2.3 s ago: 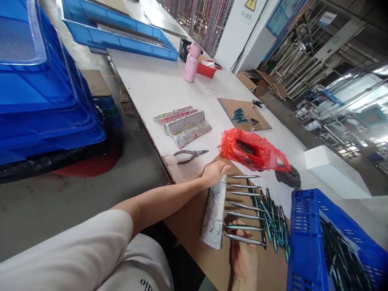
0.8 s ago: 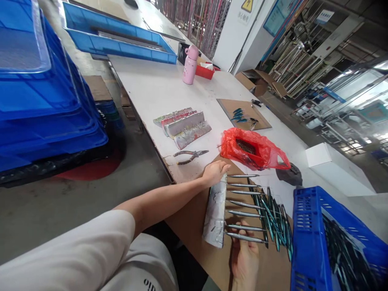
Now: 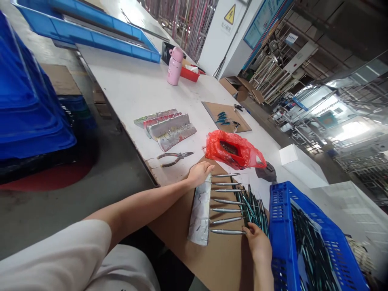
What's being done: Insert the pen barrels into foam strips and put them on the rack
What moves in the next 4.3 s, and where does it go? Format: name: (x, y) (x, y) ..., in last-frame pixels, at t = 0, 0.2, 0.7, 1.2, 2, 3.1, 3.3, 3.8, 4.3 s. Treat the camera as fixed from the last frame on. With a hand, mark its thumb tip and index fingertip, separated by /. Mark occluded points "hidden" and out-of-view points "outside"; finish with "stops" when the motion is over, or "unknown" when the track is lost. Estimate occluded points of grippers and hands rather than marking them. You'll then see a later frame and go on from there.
silver-teal pen barrel: (246, 218) (243, 225) (234, 249) (228, 245) (227, 245) (225, 242) (225, 242) (231, 248) (230, 250)

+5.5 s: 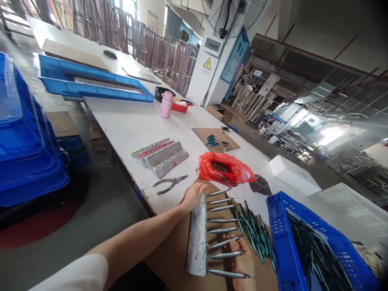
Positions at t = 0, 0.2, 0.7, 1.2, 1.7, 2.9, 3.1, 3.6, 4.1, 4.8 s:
silver foam strip: (198, 235) (198, 236) (198, 236) (199, 237) (198, 238) (199, 232) (203, 232) (213, 244) stops
silver-teal pen barrel: (226, 255) (228, 256) (227, 254) (228, 256) (229, 256) (228, 251) (232, 254) (245, 259) stops
silver-teal pen barrel: (229, 274) (229, 275) (224, 273) (220, 272) (219, 272) (231, 269) (236, 272) (254, 277) stops
left hand: (205, 185)/(207, 191) (206, 185)/(206, 191) (206, 185)/(206, 192) (206, 186)/(207, 192) (206, 186)/(207, 191) (204, 183)/(206, 189) (206, 186)/(208, 190) (198, 212)/(204, 206) stops
right hand: (232, 240)/(231, 238) (231, 242)/(230, 236) (235, 231)/(234, 224) (231, 220)/(231, 217) (231, 219)/(229, 213) unknown

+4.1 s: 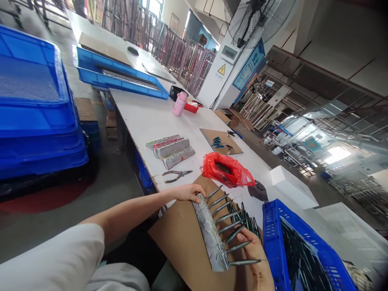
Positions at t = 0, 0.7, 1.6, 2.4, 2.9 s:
right hand: (238, 234)/(233, 226) (238, 237)/(234, 229) (242, 240)/(238, 233) (241, 239)/(238, 231) (249, 249)/(244, 237)

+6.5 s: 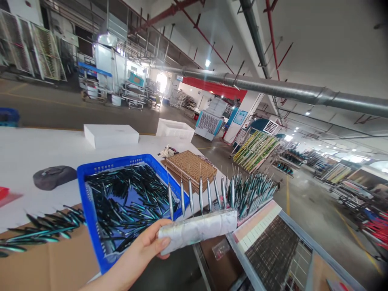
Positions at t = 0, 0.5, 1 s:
silver foam strip: (198, 230) (210, 230) (208, 228)
silver-teal pen barrel: (233, 194) (242, 197) (239, 195)
left hand: (169, 237)/(176, 225) (180, 236)/(185, 227) (184, 230)/(188, 222)

